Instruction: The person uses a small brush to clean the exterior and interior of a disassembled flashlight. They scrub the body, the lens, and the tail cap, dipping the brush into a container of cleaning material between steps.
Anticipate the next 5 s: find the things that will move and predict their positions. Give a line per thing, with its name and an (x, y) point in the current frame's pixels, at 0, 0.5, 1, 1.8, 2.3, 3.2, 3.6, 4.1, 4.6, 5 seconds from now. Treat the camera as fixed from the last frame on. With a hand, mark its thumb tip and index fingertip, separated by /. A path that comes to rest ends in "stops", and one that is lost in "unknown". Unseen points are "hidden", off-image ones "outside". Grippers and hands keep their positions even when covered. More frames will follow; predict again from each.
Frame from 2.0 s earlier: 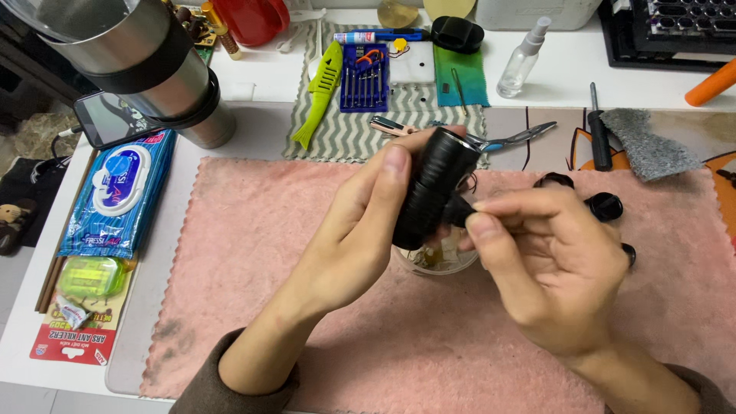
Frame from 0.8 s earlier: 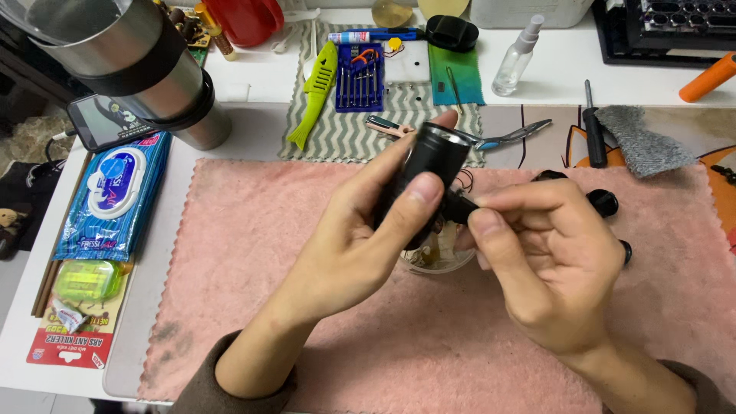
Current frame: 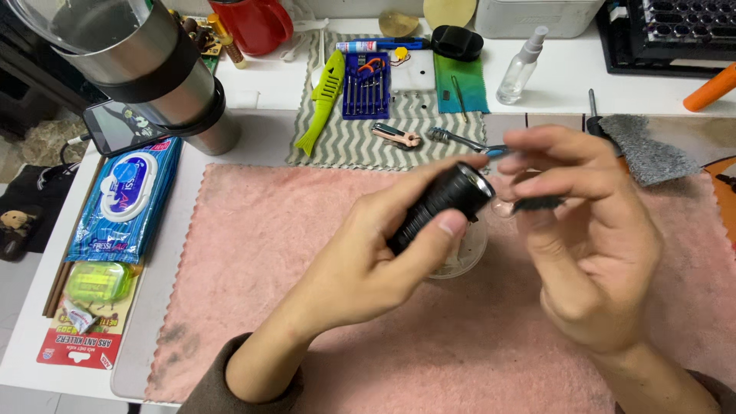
black flashlight body: (440, 209) (449, 228) (469, 228) (428, 196) (431, 207) (437, 200) (426, 208) (430, 202) stops
small black brush: (538, 204) (510, 254) (557, 249) (486, 221) (463, 218) (464, 219) (471, 205) (459, 212) (463, 220) (473, 207)
left hand: (455, 214)/(477, 156) (477, 247)/(480, 193) (493, 279)/(479, 191) (410, 170)/(440, 199) (404, 170)/(448, 192) (423, 181)/(446, 140) (404, 167)/(457, 137) (431, 188)/(444, 127) (409, 176)/(435, 134) (444, 192)/(455, 132)
right hand: (525, 200)/(524, 191) (490, 243)/(506, 234) (528, 230)/(552, 228) (477, 231)/(485, 217) (466, 227)/(465, 237) (469, 228)/(469, 234) (468, 220)/(468, 231) (464, 226)/(465, 234) (465, 223)/(466, 234) (471, 220)/(466, 225)

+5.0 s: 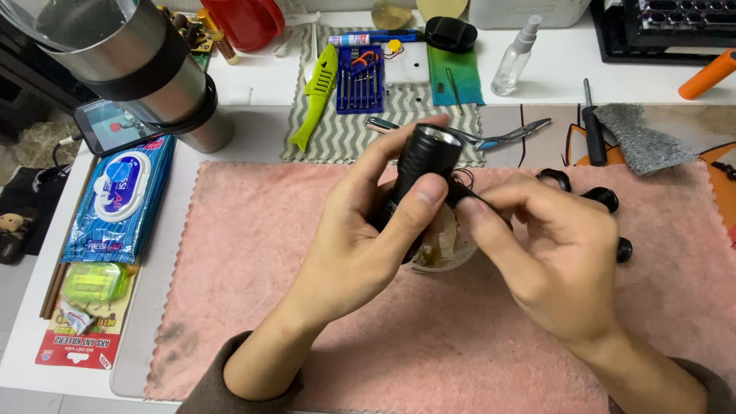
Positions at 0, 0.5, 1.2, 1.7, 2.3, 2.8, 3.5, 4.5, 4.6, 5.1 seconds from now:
black flashlight body: (420, 190) (421, 189) (433, 204) (428, 192) (434, 193) (426, 195) (422, 206) (423, 214) (426, 222) (423, 215)
small black brush: (466, 198) (467, 193) (481, 199) (481, 195) (471, 199) (476, 199) (476, 202) (479, 204) (471, 218) (481, 220)
left hand: (436, 183)/(446, 123) (422, 170)/(443, 118) (425, 180)/(450, 143) (467, 227)/(428, 128) (489, 289)/(429, 124) (455, 207)/(445, 149) (426, 175)/(443, 156) (418, 173)/(464, 146) (415, 174)/(467, 151) (440, 197)/(466, 159)
right hand: (464, 211)/(459, 216) (466, 205)/(462, 204) (492, 207)/(483, 195) (485, 206)/(479, 228) (483, 205)/(486, 233) (483, 206)/(486, 237) (478, 209)/(481, 238) (484, 215)/(494, 251) (477, 223)/(484, 251) (486, 217)/(503, 252)

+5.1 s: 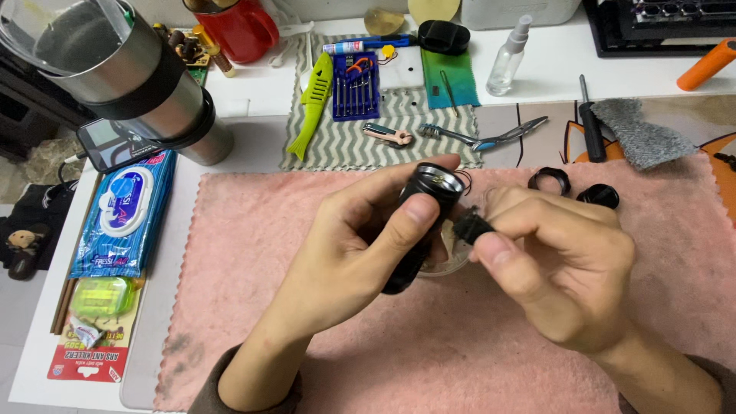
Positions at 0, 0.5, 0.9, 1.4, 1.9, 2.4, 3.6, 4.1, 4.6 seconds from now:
black flashlight body: (416, 227) (418, 205) (407, 211) (392, 213) (404, 215) (386, 204) (392, 206) (389, 203) (374, 194)
small black brush: (475, 229) (529, 183) (585, 187) (577, 179) (477, 218) (471, 213) (456, 204) (454, 211) (449, 225)
left hand: (431, 209)/(458, 168) (449, 250)/(428, 174) (434, 256)/(386, 195) (432, 250)/(416, 182) (435, 238)/(429, 196) (413, 217)/(404, 195) (418, 224)/(407, 204) (418, 217)/(415, 203) (410, 201)/(418, 203)
right hand: (479, 226)/(498, 260) (516, 187)/(520, 165) (558, 189)/(601, 181) (577, 186)/(589, 165) (461, 219)/(485, 199) (471, 214)/(483, 178) (461, 219)/(477, 219) (463, 214)/(477, 218) (461, 224)/(475, 225)

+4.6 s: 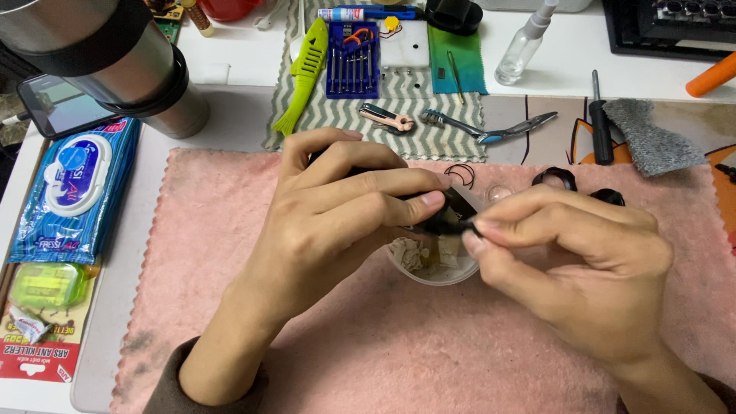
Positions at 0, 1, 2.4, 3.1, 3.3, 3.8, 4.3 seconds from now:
black flashlight body: (379, 190) (394, 202) (382, 196) (395, 196) (398, 198) (390, 199) (385, 193)
small black brush: (460, 228) (471, 206) (535, 196) (482, 209) (483, 219) (480, 226) (478, 230)
left hand: (423, 200)/(432, 204) (433, 226)/(428, 194) (425, 204)/(424, 197) (428, 223)/(426, 184) (437, 221)/(433, 192) (425, 199)/(431, 212) (421, 203)/(440, 218)
right hand: (473, 228)/(491, 231) (477, 214)/(503, 221) (540, 185)/(574, 174) (483, 210)/(496, 189) (472, 213)/(479, 195) (462, 221)/(468, 215) (463, 227)/(465, 224)

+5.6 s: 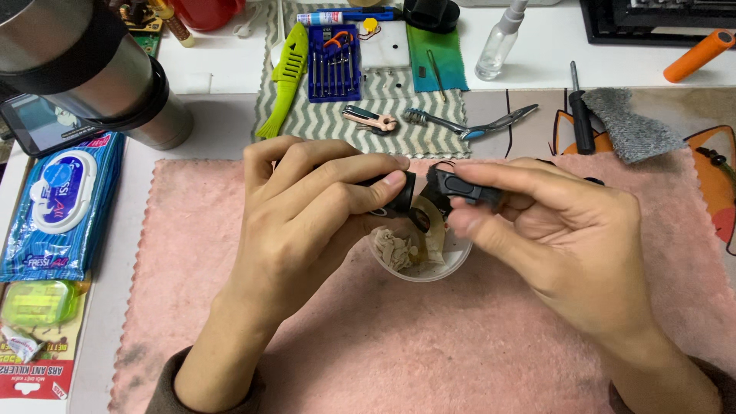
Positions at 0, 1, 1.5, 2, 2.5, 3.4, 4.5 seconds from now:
black flashlight body: (359, 189) (384, 208) (359, 196) (351, 194) (344, 192) (354, 189) (340, 195)
small black brush: (463, 189) (448, 216) (447, 215) (432, 224) (430, 214) (444, 212) (424, 219)
left hand: (395, 200)/(391, 187) (419, 235)/(417, 196) (396, 199)/(406, 190) (392, 200)/(408, 202) (388, 199)/(402, 200) (397, 198)/(407, 204) (364, 208)/(334, 209)
right hand: (457, 213)/(457, 168) (454, 214)/(454, 204) (463, 209)/(458, 202) (440, 223)/(434, 218) (426, 226)/(424, 219) (444, 229)/(443, 220) (414, 202)/(404, 189)

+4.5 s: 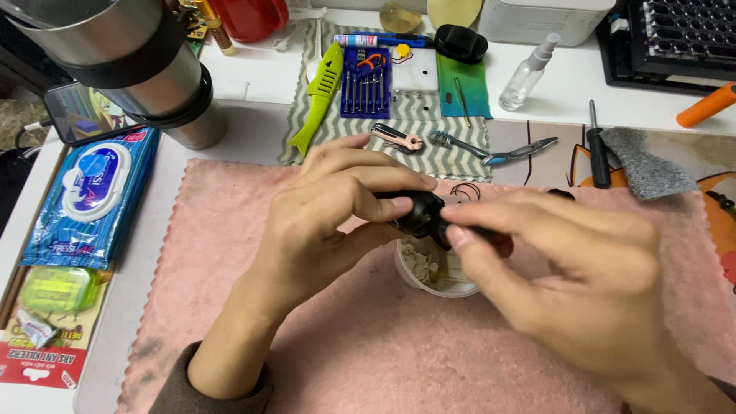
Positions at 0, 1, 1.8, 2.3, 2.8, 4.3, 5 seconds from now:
black flashlight body: (391, 205) (398, 193) (402, 194) (397, 203) (398, 209) (395, 200) (378, 212)
small black brush: (471, 233) (449, 226) (517, 236) hidden hidden (496, 225) (537, 224)
left hand: (412, 219)/(385, 217) (418, 208)/(401, 227) (418, 216)/(396, 201) (423, 243)/(405, 196) (429, 250)/(416, 202) (413, 238)/(404, 164) (427, 239)/(421, 172)
right hand: (461, 217)/(455, 204) (456, 252)/(468, 244) (505, 230)/(498, 225) (492, 251)/(472, 225) (483, 249)/(444, 223) (508, 224)/(504, 204) (530, 231)/(553, 199)

